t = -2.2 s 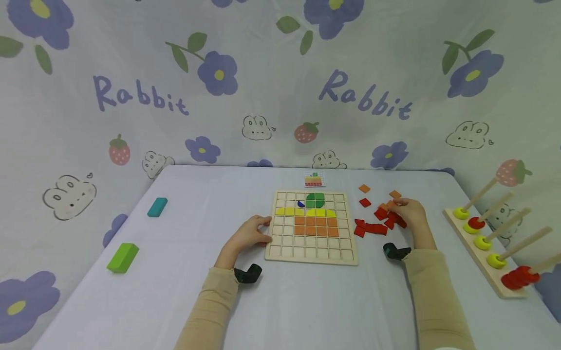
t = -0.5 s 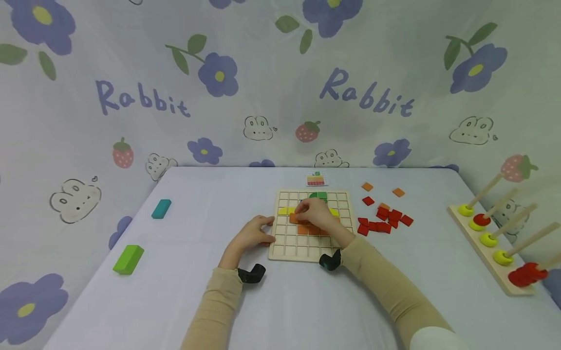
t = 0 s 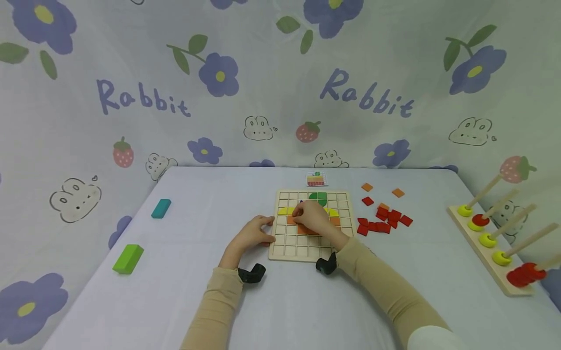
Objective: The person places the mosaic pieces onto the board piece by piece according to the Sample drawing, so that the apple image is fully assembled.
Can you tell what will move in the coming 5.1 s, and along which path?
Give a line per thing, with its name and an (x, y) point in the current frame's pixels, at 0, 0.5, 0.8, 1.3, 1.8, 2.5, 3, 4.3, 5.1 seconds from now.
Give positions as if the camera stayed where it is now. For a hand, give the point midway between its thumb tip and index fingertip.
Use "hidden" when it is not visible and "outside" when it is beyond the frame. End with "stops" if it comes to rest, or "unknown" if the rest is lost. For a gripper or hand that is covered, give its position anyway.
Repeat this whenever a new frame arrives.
orange square tile: (398, 193) (398, 193) (398, 193) (398, 193) (396, 193) (354, 192) (297, 223) (292, 229) (292, 229)
right hand: (288, 220) (317, 201) (369, 190) (399, 193) (396, 194) (351, 190) (297, 219) (358, 193) (379, 209)

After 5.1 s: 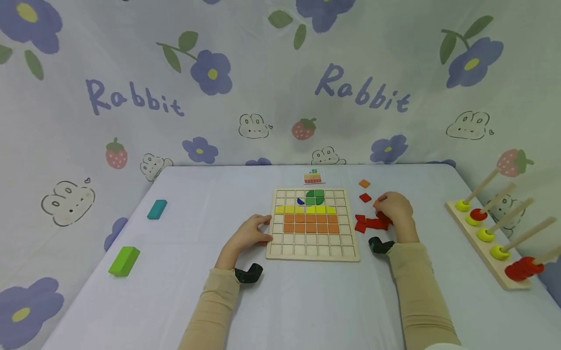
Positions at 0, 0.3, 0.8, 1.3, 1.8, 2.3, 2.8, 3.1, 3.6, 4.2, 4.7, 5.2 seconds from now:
orange square tile: (378, 204) (378, 203) (369, 191) (336, 192) (293, 205) (280, 214) (279, 217) stops
orange square tile: (365, 184) (365, 184) (365, 184) (365, 184) (365, 184) (365, 184) (365, 184) (365, 184) (365, 184) (365, 184) (365, 185) (352, 176)
right hand: (376, 206) (377, 205) (365, 190) (335, 191) (291, 203) (275, 212) (274, 215) (275, 218) (280, 211) (356, 182) (363, 186) (348, 177)

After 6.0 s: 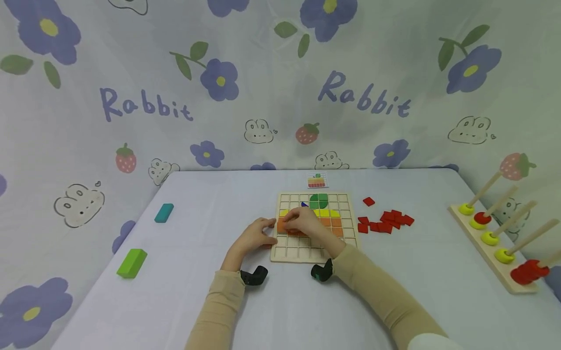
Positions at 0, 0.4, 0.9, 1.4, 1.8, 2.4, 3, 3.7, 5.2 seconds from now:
red square tile: (369, 201) (369, 201) (369, 201) (369, 201) (369, 201) (369, 201) (373, 205) (357, 201) (281, 240)
right hand: (277, 225) (278, 231) (296, 214) (355, 200) (362, 214) (369, 204) (367, 207) (352, 199) (276, 240)

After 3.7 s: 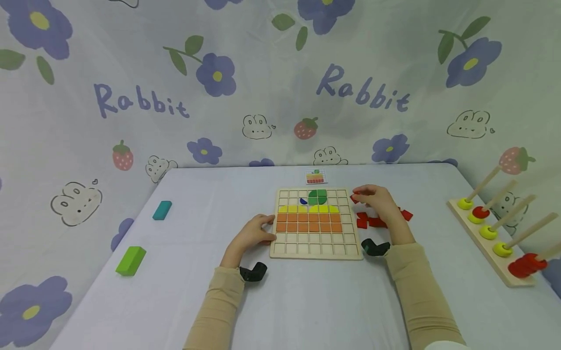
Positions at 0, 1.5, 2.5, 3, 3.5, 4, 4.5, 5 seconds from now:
red square tile: (356, 197) (280, 237) stops
red square tile: hidden hidden hidden (398, 212) (397, 210) (396, 206) (349, 197) (315, 219)
right hand: (350, 195) (275, 237) (397, 206) (396, 215) (396, 214) (392, 207) (349, 196) (311, 218)

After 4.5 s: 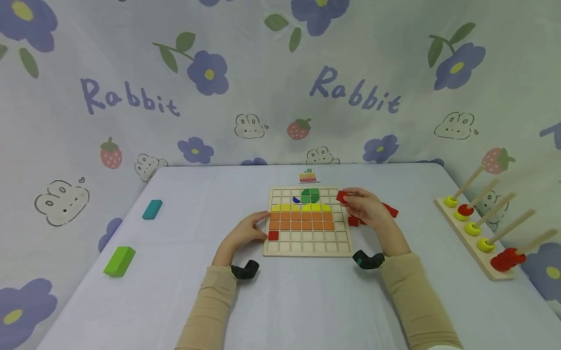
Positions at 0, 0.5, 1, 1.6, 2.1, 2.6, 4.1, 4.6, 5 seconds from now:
red square tile: (342, 196) (309, 217) (285, 235) stops
red square tile: (365, 220) (365, 220) (365, 220) (365, 220) (365, 220) (363, 214) (296, 235) stops
right hand: (342, 195) (305, 216) (280, 235) (296, 224) (363, 217) (363, 214) (293, 236) (302, 223) (355, 202)

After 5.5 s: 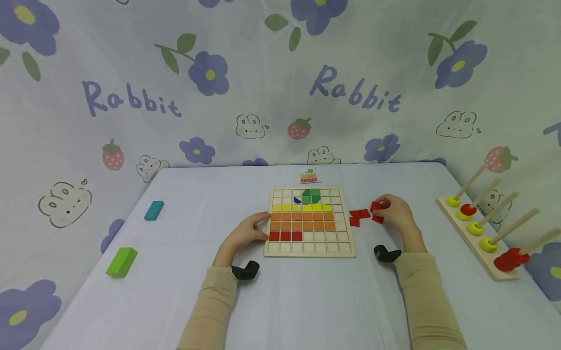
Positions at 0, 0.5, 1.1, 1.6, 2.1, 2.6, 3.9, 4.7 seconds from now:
red square tile: (377, 206) (342, 204) (308, 234) stops
red square tile: (364, 213) (364, 213) (364, 213) (364, 213) (364, 213) (362, 207) (320, 235) (320, 235)
right hand: (373, 208) (339, 204) (303, 234) (312, 225) (361, 212) (360, 207) (331, 220) (394, 211)

